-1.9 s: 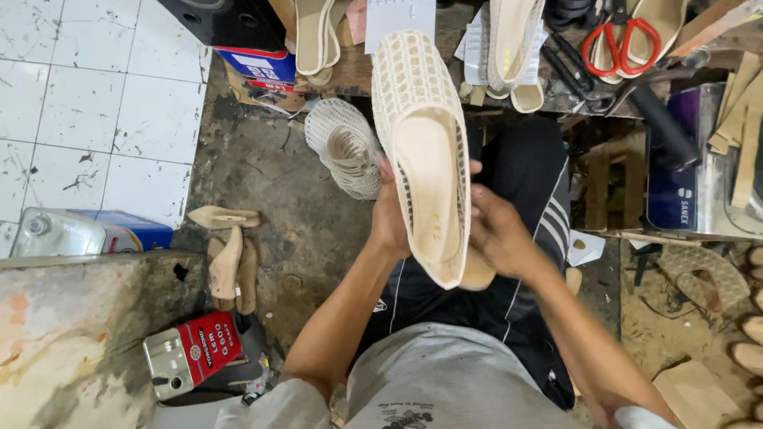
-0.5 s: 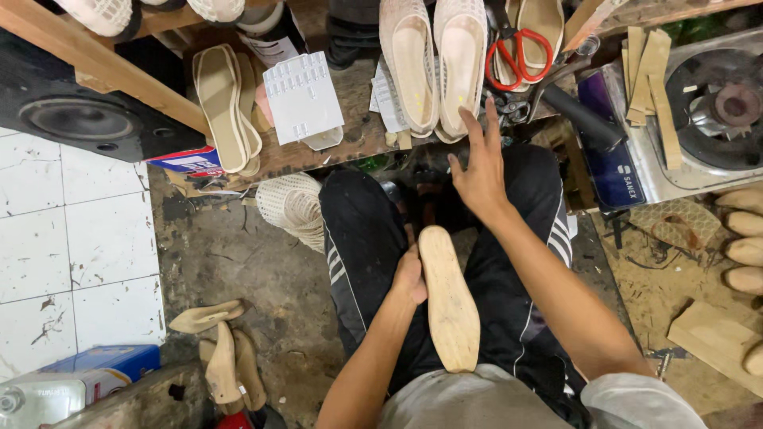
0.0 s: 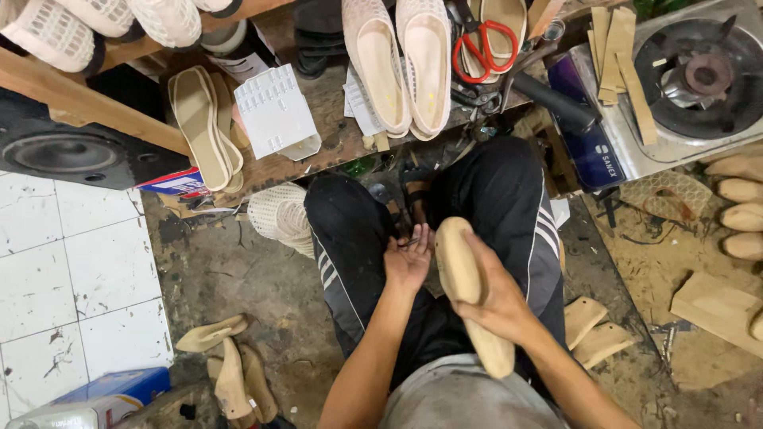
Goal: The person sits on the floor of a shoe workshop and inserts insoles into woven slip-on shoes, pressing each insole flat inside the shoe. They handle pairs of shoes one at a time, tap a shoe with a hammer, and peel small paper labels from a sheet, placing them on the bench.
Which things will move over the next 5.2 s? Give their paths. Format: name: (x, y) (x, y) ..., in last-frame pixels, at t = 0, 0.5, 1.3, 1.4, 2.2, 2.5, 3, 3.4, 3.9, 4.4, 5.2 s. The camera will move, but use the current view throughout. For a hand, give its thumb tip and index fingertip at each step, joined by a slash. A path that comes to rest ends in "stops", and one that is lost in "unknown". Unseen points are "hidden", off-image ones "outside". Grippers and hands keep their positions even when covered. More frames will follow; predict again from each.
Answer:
wooden shoe last: (473, 296) (594, 325) hidden hidden hidden hidden hidden hidden hidden hidden hidden
small white sheet of labels: (359, 101) (359, 101) (359, 101) (359, 101) (347, 109) (349, 110) (347, 111) (347, 111) (349, 106) (354, 111) (357, 116)
left hand: (391, 235)/(404, 243) (408, 236)/(421, 236) (361, 133)/(346, 118) (362, 115)/(349, 106) (363, 135)/(353, 121) (364, 140)/(351, 122) (359, 142)/(347, 120) (362, 140)/(348, 121) (364, 135)/(356, 126) stops
right hand: (457, 307)/(469, 228) (572, 296)/(586, 295) (437, 145)/(438, 109) (402, 148)/(406, 98) (360, 121)/(355, 113) (359, 122)/(353, 117) (357, 121)/(357, 117) (359, 120)/(356, 117) (359, 122)/(341, 96) (374, 119)/(366, 86) (453, 73)/(460, 17)

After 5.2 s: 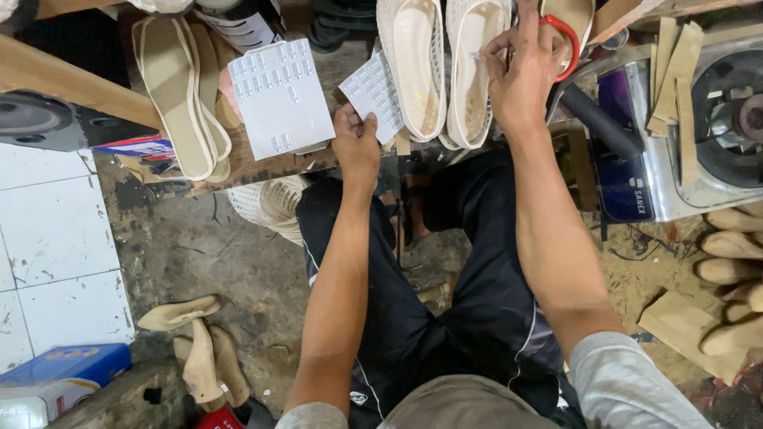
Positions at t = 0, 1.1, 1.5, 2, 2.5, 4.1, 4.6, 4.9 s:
cream woven slip-on shoe: (476, 69) (476, 69) (476, 69) (476, 69) (476, 69) outside outside outside
cream woven slip-on shoe: (412, 64) (412, 64) (412, 64) (412, 64) (412, 64) outside outside outside
small white sheet of labels: (373, 95) (378, 92) (378, 92) (378, 94) (376, 92) (400, 74) (391, 76) (386, 85)
left hand: (371, 114)/(364, 103) (378, 114)/(369, 102) (378, 113)/(369, 101) (376, 115)/(367, 102) (374, 112)/(360, 97) (384, 95)/(361, 76) (381, 101)/(348, 69) (407, 179)/(398, 152)
right hand: (492, 60)/outside (421, 55)/(428, 47) (424, 54)/(429, 45) (422, 52)/(426, 40) (502, 68)/(504, 39) outside outside unknown

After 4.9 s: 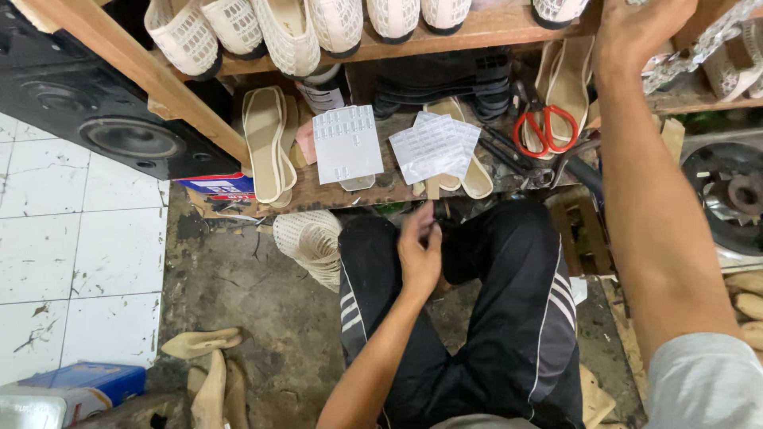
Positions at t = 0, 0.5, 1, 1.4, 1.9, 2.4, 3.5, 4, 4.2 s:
cream woven slip-on shoe: (629, 88) (662, 233) (476, 327) (461, 338) (461, 333) (460, 351) (515, 407) (414, 289) (397, 261)
wooden shoe last: hidden (648, 167) (448, 307) hidden hidden hidden (457, 352) (471, 344) (470, 366)
left hand: (435, 230)/(429, 207) (417, 271)/(434, 261) (428, 259)/(439, 261) (432, 266)/(432, 258) (433, 244)/(439, 245) (427, 257)/(435, 256) (448, 269)/(481, 264) (392, 297)/(434, 269) (354, 254)/(407, 219)

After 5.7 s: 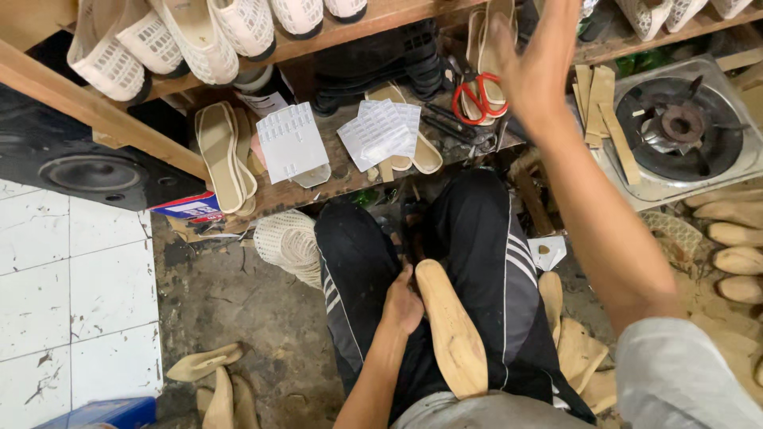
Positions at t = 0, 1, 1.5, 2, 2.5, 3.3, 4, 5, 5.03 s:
cream woven slip-on shoe: hidden hidden hidden outside (479, 276) (449, 312) (443, 320) (444, 336) (443, 336)
wooden shoe last: (452, 328) (596, 354) hidden hidden hidden hidden hidden hidden hidden
left hand: (409, 265)/(419, 259) (417, 267)/(415, 273) (418, 268)/(426, 267) (419, 263)/(431, 261) (418, 251)/(438, 246) (414, 253)/(424, 247) (408, 242)/(419, 242) (404, 265)/(414, 264) (403, 265)/(413, 263)
right hand: (493, 65)/(527, 28) (574, 337)/(620, 318) (481, 94)/(506, 50) (501, 7)/outside (470, 218)/(468, 203) (411, 258)/(419, 237) (407, 243)/(411, 254) (407, 259)/(410, 273) (407, 259)/(410, 272)

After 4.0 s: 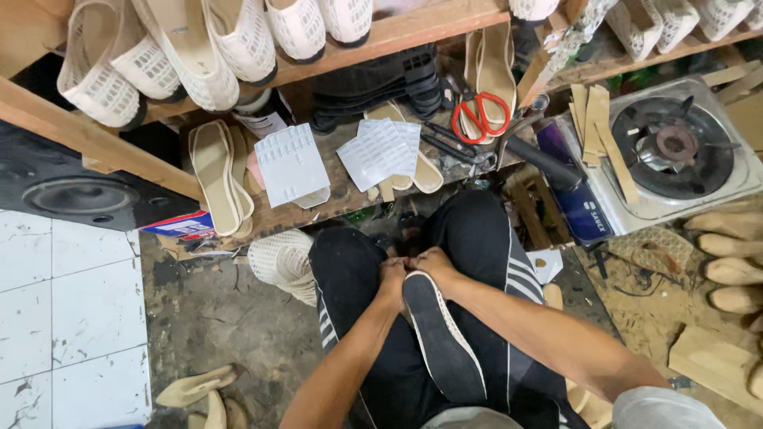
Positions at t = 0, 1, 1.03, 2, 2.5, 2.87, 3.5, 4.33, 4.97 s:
cream woven slip-on shoe: (442, 336) (444, 354) (444, 355) (469, 351) (391, 327) (382, 307) (390, 316) (388, 239) (409, 232)
wooden shoe last: hidden hidden hidden hidden (458, 321) (436, 317) (515, 332) hidden hidden
left hand: (405, 257)/(416, 257) (401, 280)/(411, 279) (401, 280)/(411, 278) (409, 253)/(437, 253) (350, 326)/(411, 302) (354, 303)/(395, 293) (366, 308)/(402, 294) (351, 237)/(391, 216) (382, 243)/(408, 218)
right hand: (404, 259)/(408, 270) (406, 276)/(408, 289) (405, 275)/(408, 289) (462, 343)/(442, 321) (449, 267)/(430, 215) (442, 382)/(426, 322) (512, 347)/(546, 286) (562, 306)/(563, 296) (436, 318)/(469, 252)

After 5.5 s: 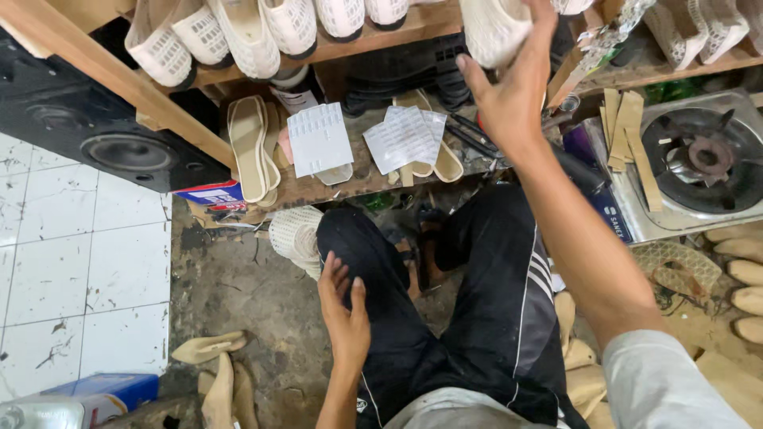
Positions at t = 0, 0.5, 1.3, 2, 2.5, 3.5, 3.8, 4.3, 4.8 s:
cream woven slip-on shoe: (572, 6) (531, 93) (458, 246) (459, 243) (457, 241) (414, 249) (428, 259) (434, 262) (429, 265)
cream woven slip-on shoe: (495, 30) (482, 12) hidden hidden hidden hidden hidden hidden hidden
black-handled hammer: (575, 164) (575, 164) (575, 164) (575, 164) (575, 164) (557, 155) (572, 256) (515, 288) (509, 287)
left hand: (358, 281)/(334, 254) (354, 284)/(340, 260) (475, 267)/(474, 246) (463, 265)/(462, 235) (455, 268)/(456, 234) (423, 259)/(426, 243) (435, 262)/(438, 254) (439, 270)/(441, 263) (437, 274)/(440, 264)

